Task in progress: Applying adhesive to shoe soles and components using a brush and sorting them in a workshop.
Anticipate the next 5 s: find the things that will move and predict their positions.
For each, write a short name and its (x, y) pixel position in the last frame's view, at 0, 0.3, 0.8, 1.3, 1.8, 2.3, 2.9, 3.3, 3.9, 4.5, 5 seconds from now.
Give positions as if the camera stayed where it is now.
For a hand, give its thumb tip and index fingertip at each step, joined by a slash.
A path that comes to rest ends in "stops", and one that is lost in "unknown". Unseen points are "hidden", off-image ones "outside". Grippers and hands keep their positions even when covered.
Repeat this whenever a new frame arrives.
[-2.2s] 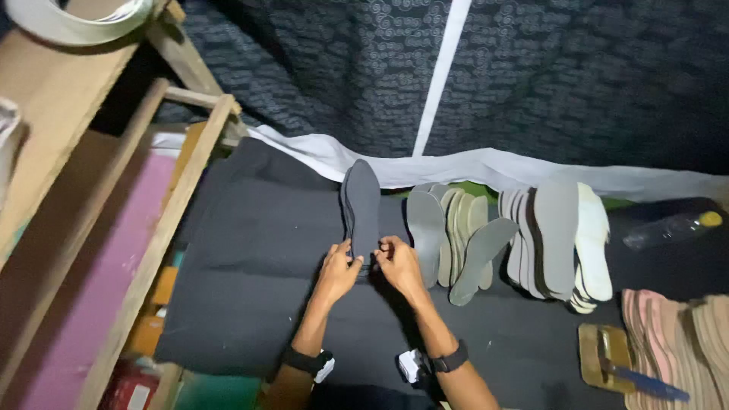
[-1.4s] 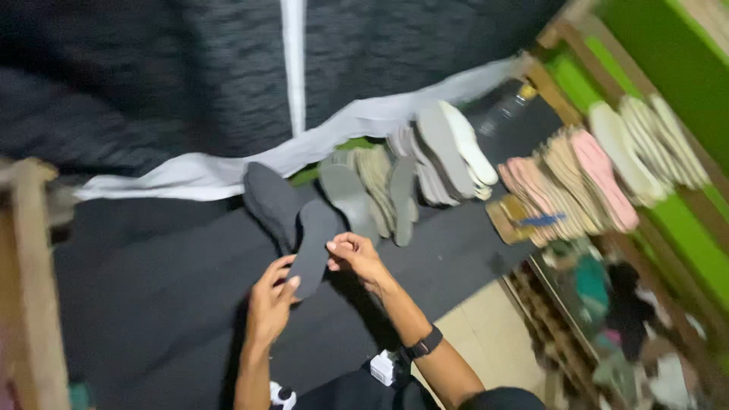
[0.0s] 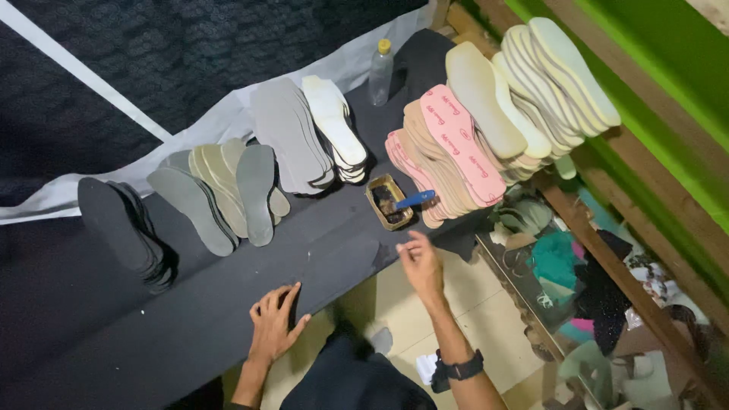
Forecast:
blue-handled glue brush: (410, 202) (406, 199) (391, 178) (398, 177) (395, 181) (400, 177) (348, 250) (337, 257) (331, 260) (335, 251) (363, 229)
left hand: (308, 316)/(296, 284) (310, 314)/(290, 286) (309, 313)/(292, 287) (307, 310)/(291, 284) (312, 307)/(296, 282) (307, 312)/(290, 286) (304, 310)/(284, 288) stops
right hand: (399, 248)/(411, 233) (406, 205)/(419, 192) (381, 174)/(386, 164) (388, 170)/(394, 161) (390, 178)/(396, 169) (398, 179)/(408, 171) (345, 251)/(349, 241) (327, 267)/(334, 259) (319, 269)/(324, 261) (326, 259)/(333, 255) (356, 232)/(364, 230)

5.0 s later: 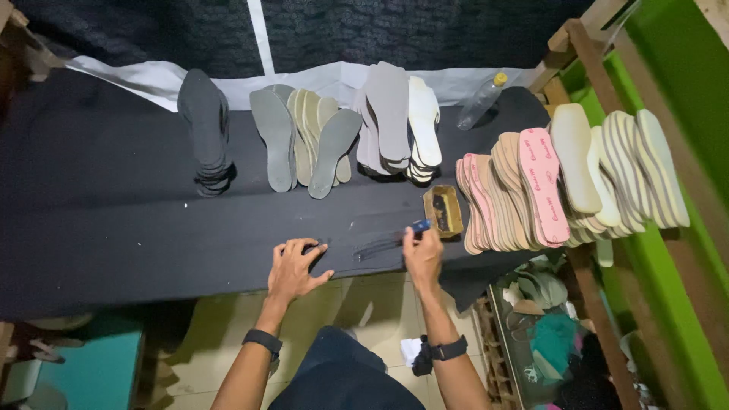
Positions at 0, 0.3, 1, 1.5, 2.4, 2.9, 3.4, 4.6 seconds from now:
blue-handled glue brush: (410, 231) (384, 236) (400, 230) (393, 234) (422, 240) (402, 247) (385, 251) (396, 251)
right hand: (410, 228)/(418, 229) (378, 236)/(384, 236) (395, 231)/(402, 232) (391, 232)/(396, 233) (417, 240)/(424, 242) (397, 246)/(403, 246) (383, 252)/(389, 249) (395, 250)/(401, 248)

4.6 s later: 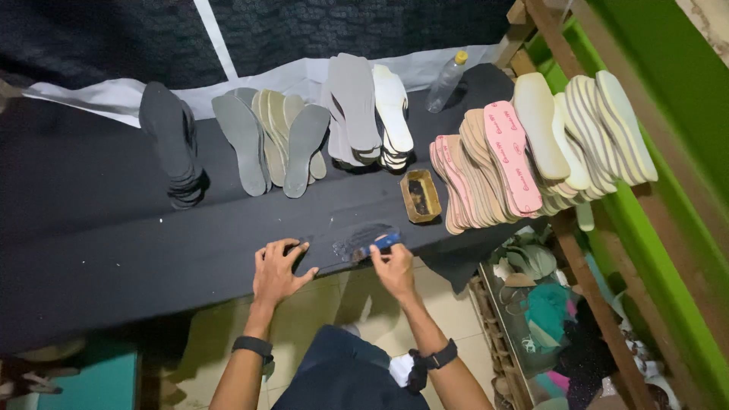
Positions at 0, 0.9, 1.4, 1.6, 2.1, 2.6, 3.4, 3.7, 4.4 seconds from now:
blue-handled glue brush: (377, 246) (413, 225) (418, 225) (420, 223) (414, 223) (419, 221) (419, 225) (414, 233) (448, 197)
right hand: (376, 245)/(381, 242) (408, 227)/(416, 225) (410, 224)/(417, 227) (413, 222)/(421, 225) (411, 219)/(418, 226) (413, 218)/(421, 221) (416, 225)/(423, 224) (412, 232)/(417, 229) (444, 196)/(452, 196)

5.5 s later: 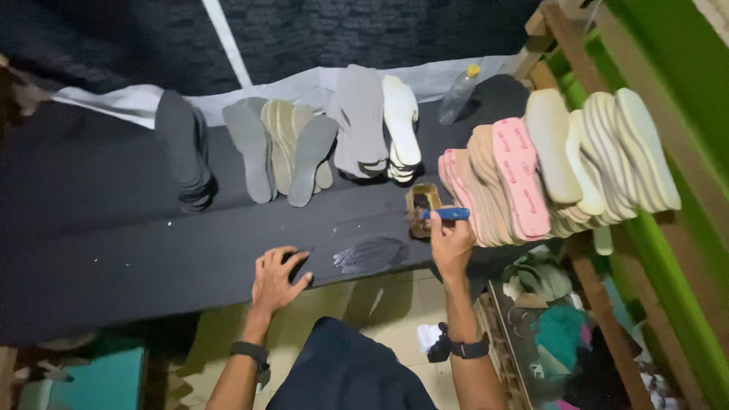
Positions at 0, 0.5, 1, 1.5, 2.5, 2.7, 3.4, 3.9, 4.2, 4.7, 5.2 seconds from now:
dark gray insole: (349, 257) (349, 260) (344, 259) (334, 255) (300, 264) (302, 260) (309, 256) (311, 259) (305, 256) stops
blue-handled glue brush: (440, 214) (343, 254) (344, 251) (362, 242) (340, 247) (302, 250) (295, 247) (304, 249) (326, 248) (318, 256) (303, 259)
left hand: (311, 280)/(305, 256) (305, 276)/(300, 255) (302, 272)/(298, 252) (294, 269)/(289, 249) (247, 301)/(264, 271) stops
right hand: (434, 216)/(438, 213) (339, 256)/(344, 251) (339, 251)/(347, 253) (356, 239)/(365, 240) (333, 244)/(345, 249) (299, 247)/(311, 246) (289, 247)/(299, 247) (297, 246)/(307, 250) (321, 246)/(332, 255) (310, 253)/(323, 259) (297, 257)/(308, 260)

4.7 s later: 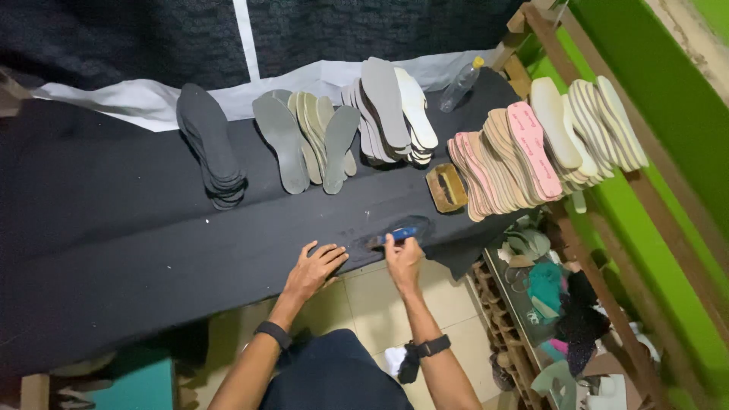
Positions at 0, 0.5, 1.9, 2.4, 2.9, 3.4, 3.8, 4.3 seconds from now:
blue-handled glue brush: (393, 237) (381, 241) (418, 238) (403, 243) (379, 247) (378, 243) (412, 231) (401, 229)
right hand: (388, 235)/(396, 239) (377, 240)/(384, 242) (415, 238)/(420, 244) (399, 241)/(406, 244) (378, 245)/(384, 245) (375, 242)/(381, 240) (404, 229)/(411, 233) (396, 228)/(403, 232)

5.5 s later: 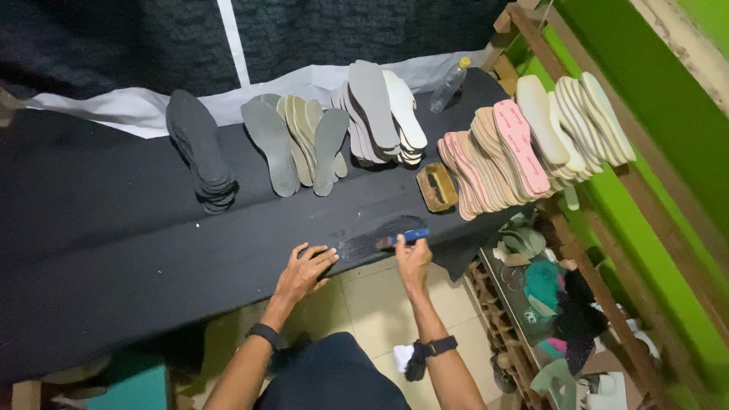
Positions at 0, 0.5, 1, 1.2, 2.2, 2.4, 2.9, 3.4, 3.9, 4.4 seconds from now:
blue-handled glue brush: (403, 238) (392, 241) (463, 222) (478, 205) (463, 174) (436, 176) (339, 244) (329, 251) (326, 247) (325, 242)
left hand: (326, 281)/(336, 255) (325, 280)/(336, 254) (329, 277)/(342, 251) (330, 275)/(343, 248) (339, 279)/(336, 254) (346, 288)/(342, 262) (351, 295)/(350, 268) (350, 301)/(345, 275) stops
right hand: (399, 236)/(407, 239) (390, 241)/(395, 244) (460, 219)/(467, 224) (473, 200)/(480, 207) (459, 175)/(463, 172) (432, 177)/(434, 172) (340, 245)/(336, 239) (328, 251)/(326, 244) (325, 249)/(325, 243) (325, 244)/(325, 238)

